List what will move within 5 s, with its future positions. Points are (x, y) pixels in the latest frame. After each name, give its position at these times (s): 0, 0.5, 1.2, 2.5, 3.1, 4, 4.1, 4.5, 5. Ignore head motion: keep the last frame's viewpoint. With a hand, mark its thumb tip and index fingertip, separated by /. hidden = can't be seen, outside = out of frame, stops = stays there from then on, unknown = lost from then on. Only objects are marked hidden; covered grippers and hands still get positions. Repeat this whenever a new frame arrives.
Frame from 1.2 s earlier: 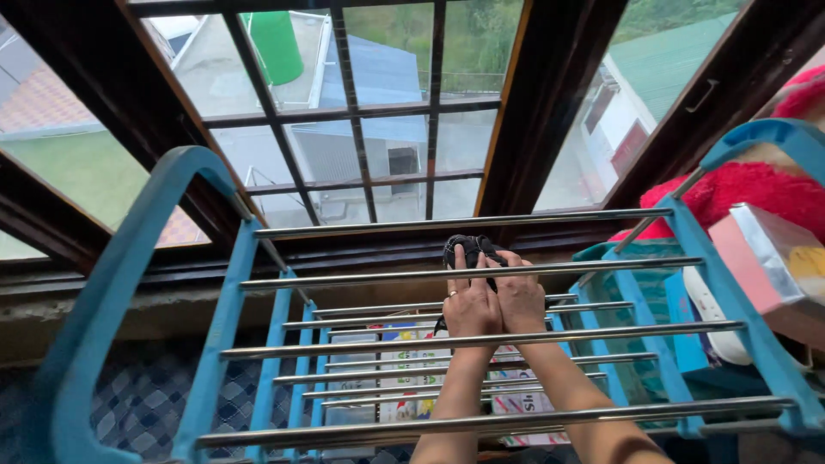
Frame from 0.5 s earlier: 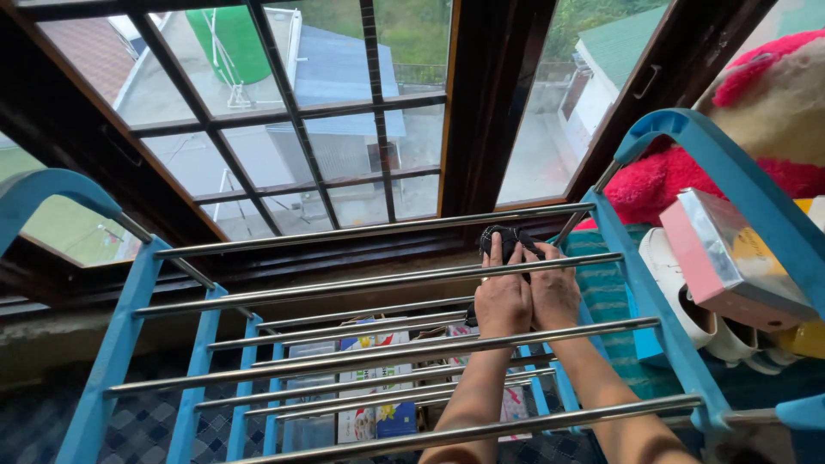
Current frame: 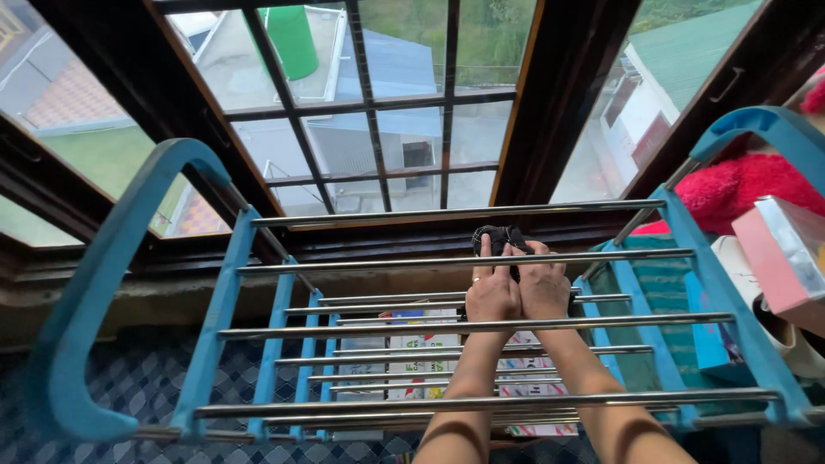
black cloth: (499, 245) (370, 260) (279, 289) (286, 308) (287, 319) (292, 338) (295, 327) (285, 350) (281, 353)
left hand: (511, 280)/(508, 246) (377, 294)/(370, 260) (268, 327)/(249, 302) (258, 330)/(269, 316) (244, 336)/(243, 314) (248, 385)/(217, 369) (275, 379)/(250, 369) (269, 376)/(241, 364) (268, 378)/(232, 366)
right hand: (510, 269)/(510, 250) (380, 281)/(378, 265) (285, 316)/(291, 284) (267, 335)/(274, 293) (269, 320)/(273, 303) (274, 362)/(264, 344) (279, 347)/(268, 332) (276, 370)/(269, 349) (283, 361)/(272, 343)

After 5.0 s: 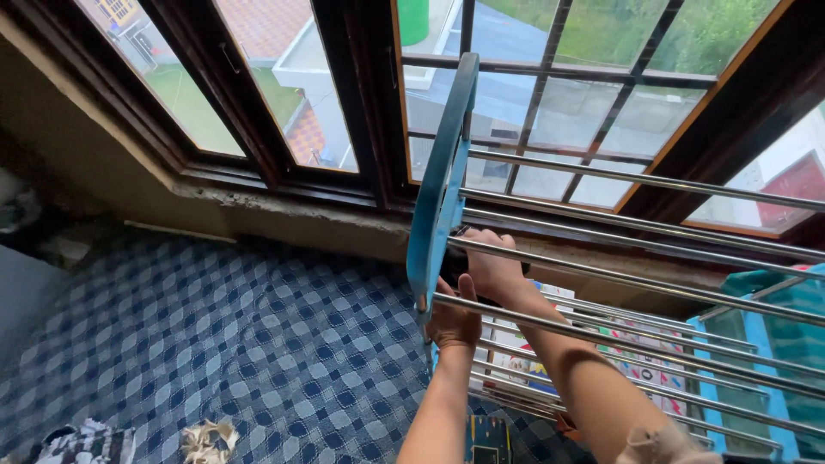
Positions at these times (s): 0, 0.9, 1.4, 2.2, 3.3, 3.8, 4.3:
black cloth: (464, 260) (473, 255) (474, 263) (469, 254) (469, 299) (469, 289) (460, 294)
left hand: (467, 272)/(424, 258) (476, 278)/(429, 251) (482, 280)/(431, 250) (483, 282)/(433, 256) (454, 367)/(431, 352) (434, 308)/(433, 314) (432, 309)/(434, 315)
right hand: (465, 267)/(457, 249) (473, 255)/(467, 241) (468, 271)/(456, 250) (466, 258)/(459, 244) (458, 309)/(446, 293) (438, 283)/(439, 274) (430, 295)/(433, 278)

